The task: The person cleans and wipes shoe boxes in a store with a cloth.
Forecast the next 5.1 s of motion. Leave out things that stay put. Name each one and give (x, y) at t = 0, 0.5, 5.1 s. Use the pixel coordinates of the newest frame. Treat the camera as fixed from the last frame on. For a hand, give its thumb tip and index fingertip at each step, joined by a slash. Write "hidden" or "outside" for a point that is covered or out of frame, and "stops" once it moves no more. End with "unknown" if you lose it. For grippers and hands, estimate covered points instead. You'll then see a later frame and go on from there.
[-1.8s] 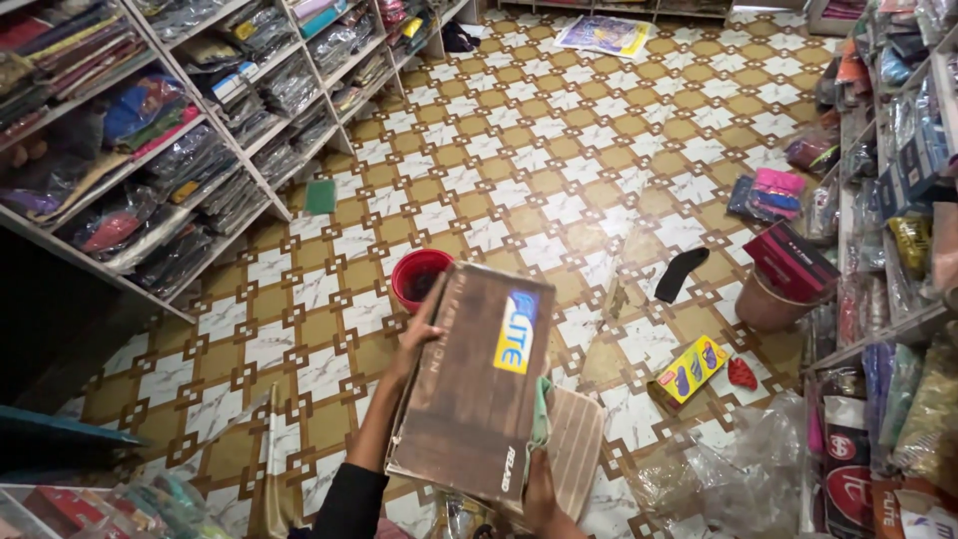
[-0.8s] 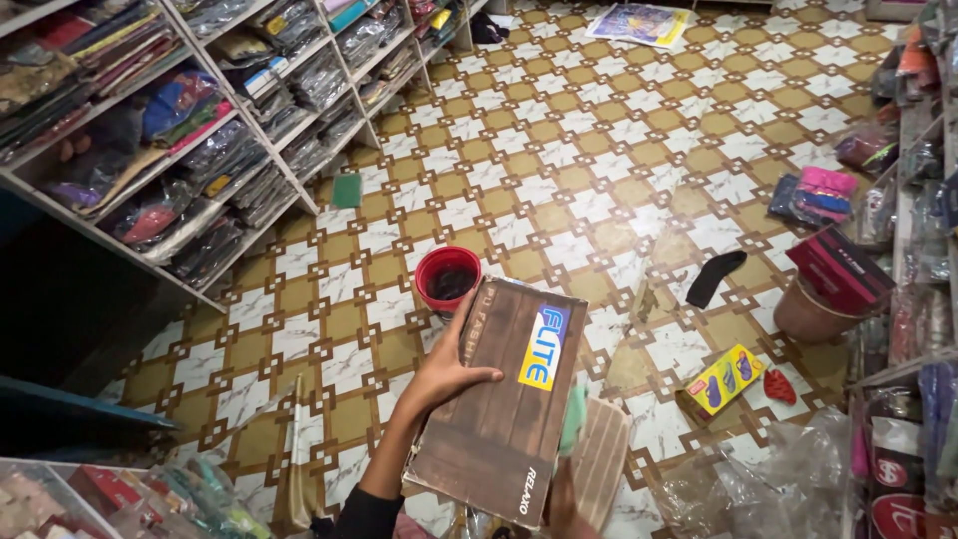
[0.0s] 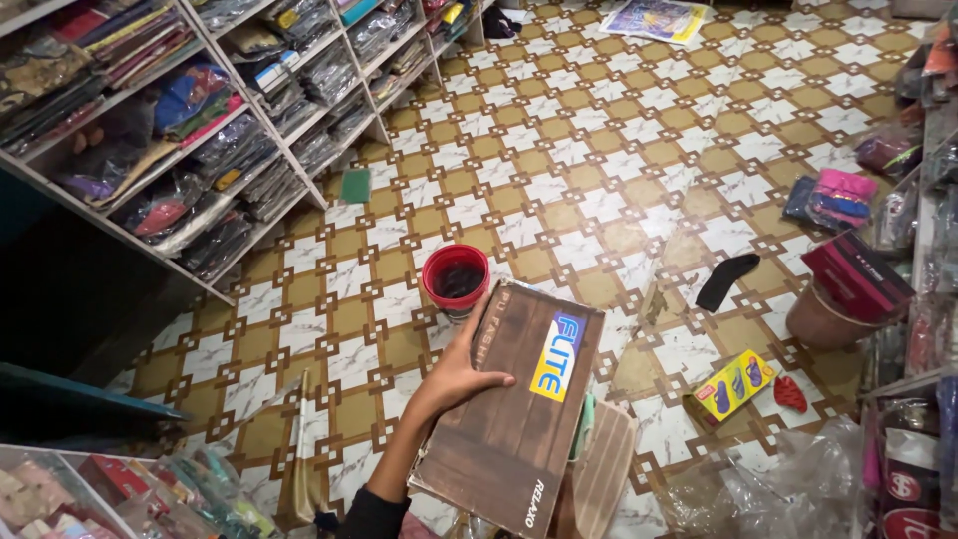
light green cloth: (585, 422) (609, 308) (551, 498)
left hand: (514, 384)/(486, 289) (517, 387)/(491, 293) (512, 404)/(488, 302)
right hand: (583, 469)/(571, 446) (611, 349)/(585, 334) outside/(570, 531)

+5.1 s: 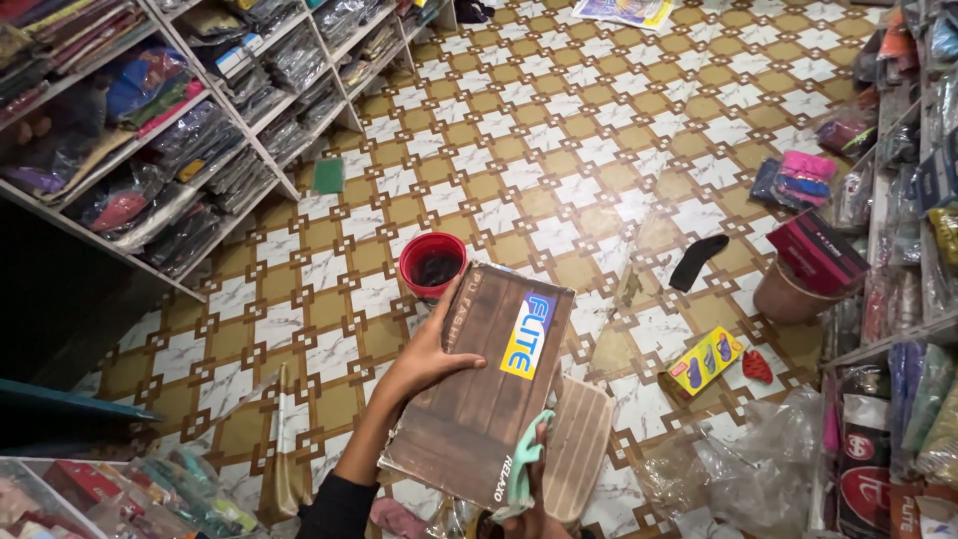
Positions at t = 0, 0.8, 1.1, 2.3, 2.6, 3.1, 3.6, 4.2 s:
light green cloth: (525, 457) (546, 415) (552, 403) (538, 478) (570, 370) (557, 423) (585, 294) (539, 474)
right hand: (520, 538)/(544, 485) (571, 352)/(543, 340) (537, 451)/(539, 423) (540, 473)/(557, 431) (570, 371)/(576, 346) (567, 427)/(566, 400) (586, 312)/(597, 285) (538, 496)/(555, 454)

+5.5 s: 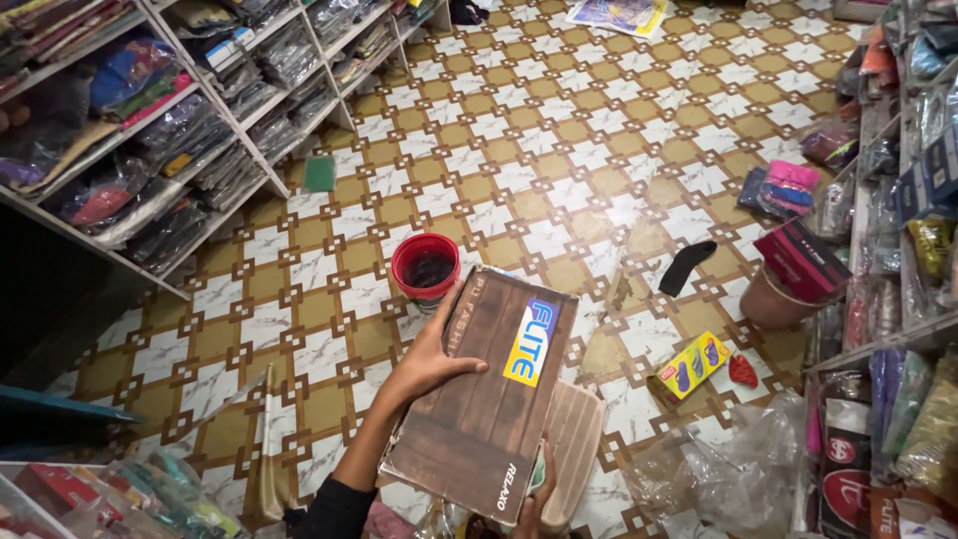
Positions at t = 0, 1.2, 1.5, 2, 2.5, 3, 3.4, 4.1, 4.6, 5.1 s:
brown Flite shoe box: (479, 392) (502, 393) (489, 394) (479, 372) (481, 376) (473, 371) (477, 367) (480, 371) (480, 373) (472, 377)
light green cloth: (537, 470) (585, 398) (539, 465) (556, 460) (597, 388) (584, 364) (593, 347) (598, 366) (585, 360) (578, 333)
left hand: (487, 370)/(458, 277) (414, 501)/(373, 442) (387, 442)/(349, 392) (366, 384)/(359, 337) (414, 387)/(370, 326) (401, 374)/(367, 326) (399, 375)/(385, 337) (409, 376)/(386, 330) (408, 376)/(380, 328) (405, 381)/(383, 342)
right hand: (535, 494)/(551, 449) (563, 398)/(575, 373) (526, 442)/(563, 413) (559, 451)/(593, 448) (618, 391)/(597, 366) (563, 400)/(577, 363) (603, 369)/(599, 343) (611, 376)/(596, 352) (597, 375)/(566, 370) (592, 350)/(571, 338)

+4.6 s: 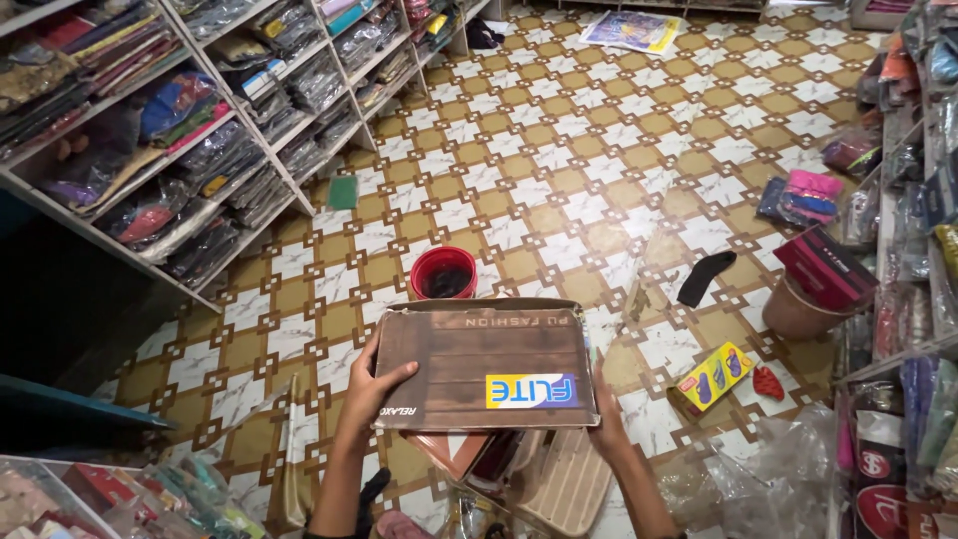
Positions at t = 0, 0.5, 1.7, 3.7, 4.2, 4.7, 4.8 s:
light green cloth: (590, 359) (582, 332) (579, 356) hidden hidden hidden hidden
right hand: (601, 373)/(571, 369) (595, 348)/(576, 338) (592, 367)/(592, 344) unknown

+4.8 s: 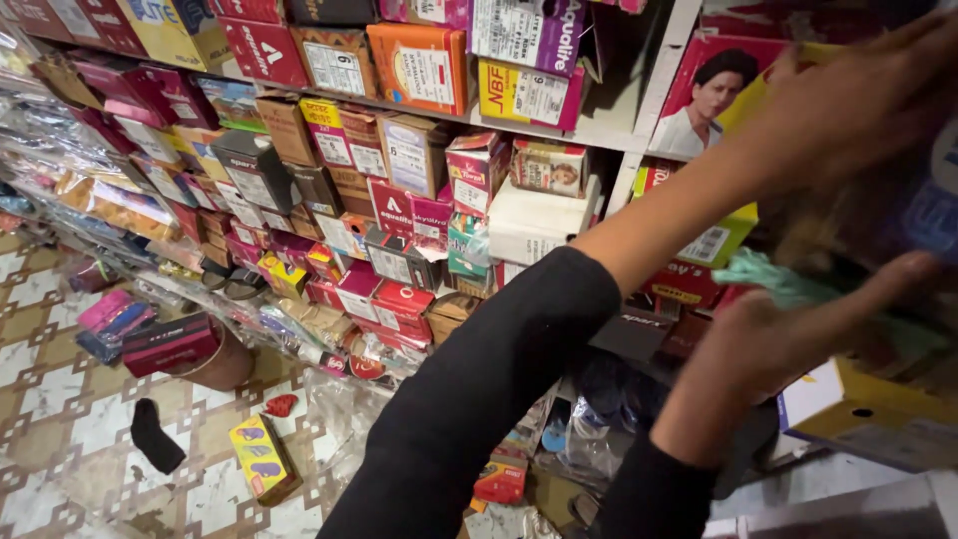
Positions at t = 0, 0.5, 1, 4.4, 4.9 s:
brown Flite shoe box: (891, 202) outside outside hidden hidden
light green cloth: (778, 281) (912, 297) (822, 257) hidden hidden
left hand: outside outside (923, 124)/outside outside outside
right hand: (780, 310)/(899, 283) (865, 286)/outside (788, 254)/(956, 227) (610, 264)/(607, 248) (382, 420)/(365, 415)

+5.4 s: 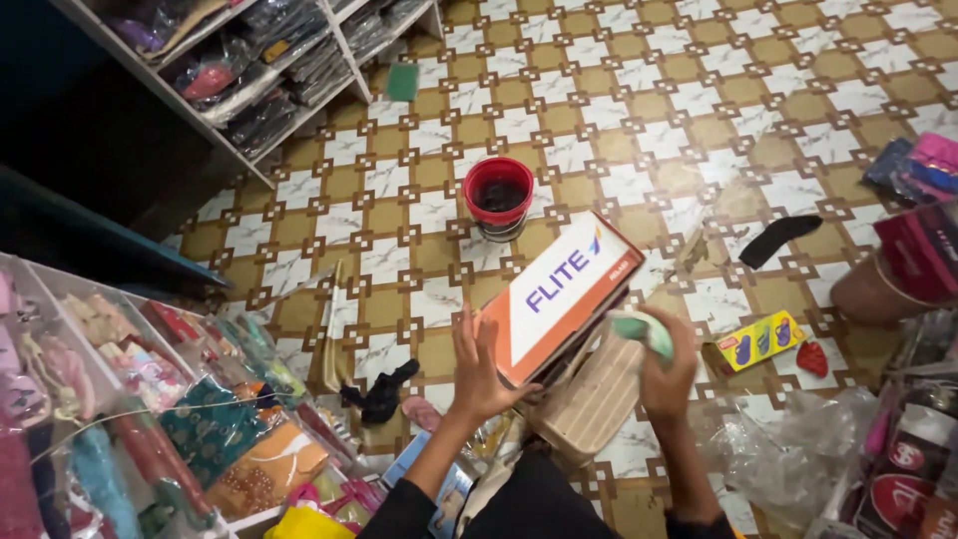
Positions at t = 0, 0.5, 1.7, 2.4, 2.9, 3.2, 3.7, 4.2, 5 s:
light green cloth: (644, 332) (553, 322) hidden (449, 333) (559, 276) (476, 369) (499, 337) (443, 329) (557, 268)
orange and white Flite shoe box: (558, 298) (524, 299) (532, 290) (526, 287) (520, 300) (523, 296) (525, 295) (528, 285) (521, 296)
left hand: (541, 389)/(486, 319) (518, 386)/(432, 343) (519, 373)/(429, 333) (512, 376)/(437, 326) (511, 383)/(427, 335) (507, 380)/(426, 336) (507, 379)/(430, 337) (512, 380)/(435, 336) (508, 378)/(424, 340)
right hand: (653, 341)/(651, 308) (519, 318)/(497, 284) (503, 330)/(487, 301) (454, 345)/(439, 302) (555, 281)/(558, 255) (497, 381)/(468, 359) (513, 346)/(498, 324) (473, 354)/(441, 330) (572, 267)/(574, 246)

